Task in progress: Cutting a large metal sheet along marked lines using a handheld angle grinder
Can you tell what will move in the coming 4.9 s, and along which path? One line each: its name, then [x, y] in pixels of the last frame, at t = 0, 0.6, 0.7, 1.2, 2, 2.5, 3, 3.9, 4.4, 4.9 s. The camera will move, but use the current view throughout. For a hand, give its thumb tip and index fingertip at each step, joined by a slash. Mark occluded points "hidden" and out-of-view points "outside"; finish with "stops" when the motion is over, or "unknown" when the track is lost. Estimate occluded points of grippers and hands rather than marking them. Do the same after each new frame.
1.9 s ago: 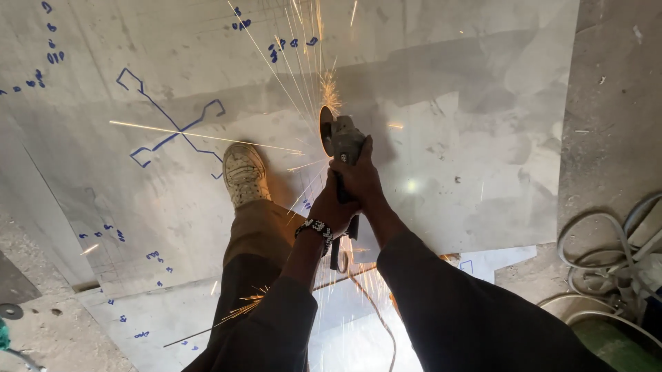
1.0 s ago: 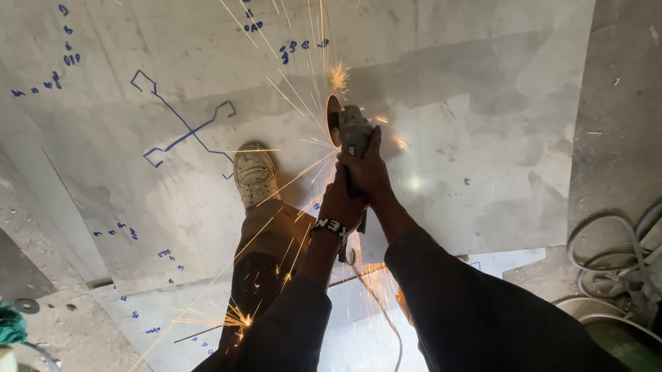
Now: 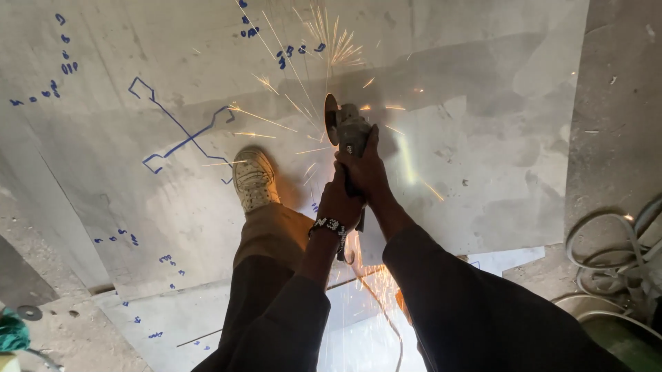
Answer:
grey and black corded angle grinder: [352, 150] [353, 159] [353, 157] [352, 144] [351, 144] [349, 131] [349, 132] [351, 129] [351, 126] [352, 121]
left hand: [367, 199]/[340, 162] [374, 224]/[344, 189] [369, 223]/[342, 190] [360, 214]/[341, 175] [360, 212]/[344, 176] [358, 202]/[340, 163] [357, 202]/[340, 163] [358, 195]/[341, 160] [359, 194]/[343, 159] [361, 189]/[345, 155]
right hand: [331, 153]/[373, 126] [338, 153]/[377, 131] [337, 154]/[376, 130] [335, 143]/[374, 115] [335, 142]/[375, 117] [330, 129]/[371, 100] [332, 129]/[372, 101] [334, 127]/[374, 99] [334, 123]/[374, 98] [334, 116]/[374, 91]

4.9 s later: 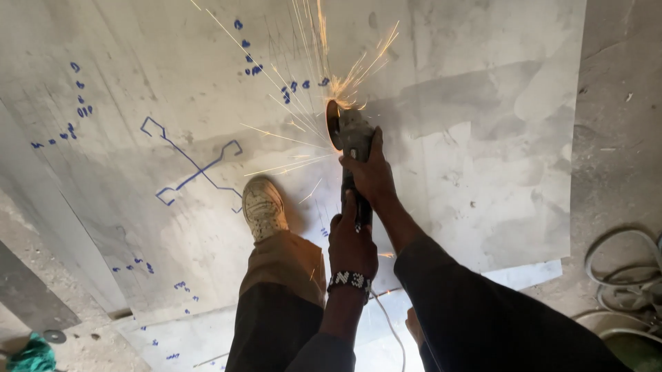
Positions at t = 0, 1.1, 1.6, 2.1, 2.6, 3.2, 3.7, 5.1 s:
grey and black corded angle grinder: [356, 159] [354, 147] [356, 146] [353, 139] [351, 130] [350, 127] [349, 121] [349, 115]
left hand: [367, 228]/[350, 193] [367, 218]/[347, 182] [367, 215]/[349, 179] [367, 214]/[347, 178] [363, 209]/[345, 171] [362, 203]/[343, 166] [365, 201]/[342, 165] [368, 192]/[341, 159]
right hand: [338, 156]/[378, 127] [335, 145]/[374, 113] [339, 143]/[377, 113] [333, 138]/[373, 107] [330, 129]/[372, 96] [330, 124]/[372, 91] [328, 119]/[371, 86] [331, 114]/[373, 82]

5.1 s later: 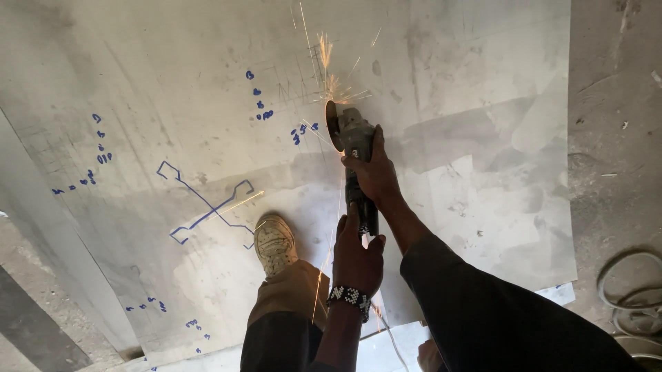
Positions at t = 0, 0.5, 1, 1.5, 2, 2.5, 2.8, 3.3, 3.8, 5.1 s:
grey and black corded angle grinder: [357, 160] [355, 151] [348, 166] [316, 199] [337, 149] [355, 123] [355, 113] [356, 113] [357, 108] [352, 95]
left hand: [379, 235]/[351, 202] [379, 229]/[352, 195] [371, 230]/[339, 190] [335, 243]/[316, 214] [355, 192]/[331, 161] [378, 170]/[347, 138] [383, 165]/[349, 125] [388, 159]/[352, 122] [383, 161]/[352, 123] [381, 140]/[348, 108]
right hand: [340, 159]/[378, 126] [334, 149]/[374, 117] [319, 152]/[368, 129] [286, 186]/[330, 178] [305, 142]/[360, 120] [326, 117]/[374, 101] [330, 112]/[373, 91] [336, 115]/[376, 98] [334, 108]/[375, 89] [332, 101]/[374, 83]

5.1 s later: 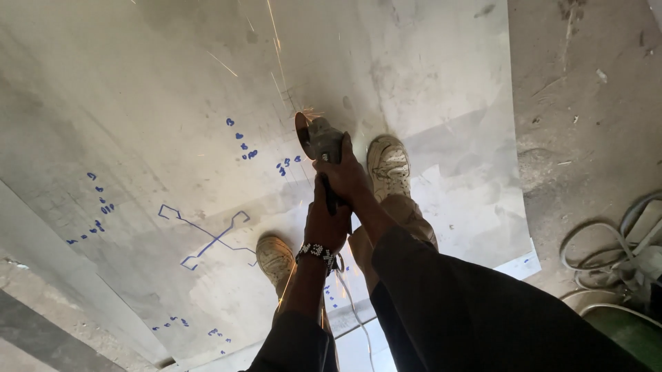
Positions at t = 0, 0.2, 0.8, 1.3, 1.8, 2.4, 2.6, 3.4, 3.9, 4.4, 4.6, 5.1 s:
grey and black corded angle grinder: [328, 158] [326, 153] [322, 149] [325, 149] [320, 138] [322, 144] [321, 143] [320, 139] [318, 135] [322, 143] [317, 139] [315, 142]
left hand: [355, 206]/[325, 171] [356, 201]/[323, 165] [347, 199]/[319, 162] [349, 197]/[319, 165] [347, 191]/[315, 155] [346, 190]/[319, 158] [341, 192]/[313, 161] [342, 187]/[315, 154] [341, 185]/[313, 151] [342, 192]/[315, 159] [343, 188]/[314, 152] [336, 192]/[312, 159]
right hand: [312, 164]/[346, 133] [309, 158]/[344, 126] [307, 155]/[340, 122] [308, 155]/[342, 123] [303, 148]/[337, 114] [305, 149]/[339, 118] [304, 147]/[339, 116] [303, 143]/[337, 112] [300, 141]/[335, 107] [303, 148]/[339, 116] [298, 142]/[335, 109] [294, 145]/[332, 110]

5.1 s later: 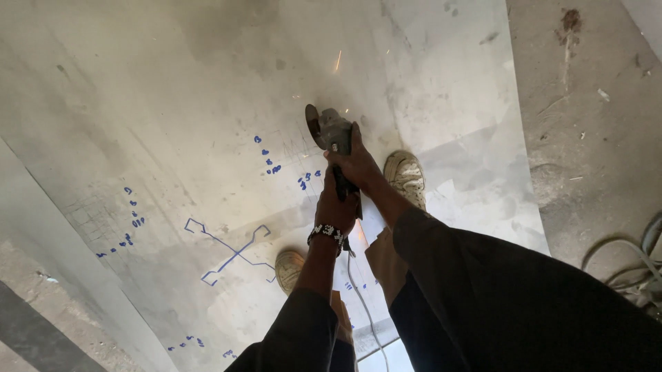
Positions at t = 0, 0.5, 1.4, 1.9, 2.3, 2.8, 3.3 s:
grey and black corded angle grinder: [338, 150] [363, 201] outside outside outside outside outside
left hand: [358, 193]/[335, 165] [389, 266]/[352, 203] outside outside outside outside outside/[596, 91]
right hand: [319, 152]/[352, 123] [342, 174]/[354, 167] [629, 101]/[591, 105] outside outside outside outside

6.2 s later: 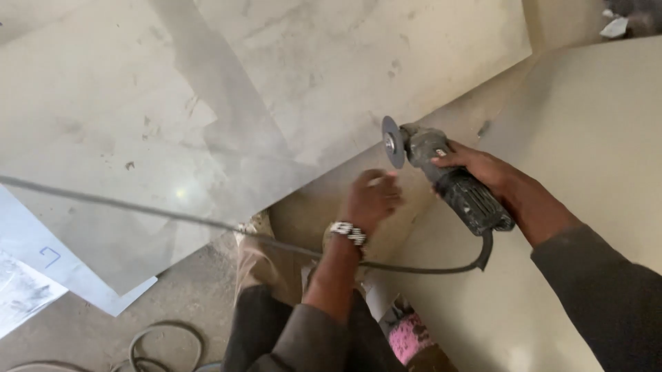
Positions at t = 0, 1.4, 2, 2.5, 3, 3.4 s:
grey and black corded angle grinder: [448, 173] [429, 192] [422, 192] [415, 189] stops
left hand: [382, 178]/[382, 182] [461, 245]/[465, 237] [476, 236]/[458, 243] [455, 232]/[455, 230] [435, 207]/[424, 190] [432, 208]/[421, 192]
right hand: [431, 163]/[436, 146] [404, 190]/[409, 165] [402, 187]/[404, 173] [392, 185]/[394, 166] [393, 186]/[392, 171] [391, 186]/[391, 171]

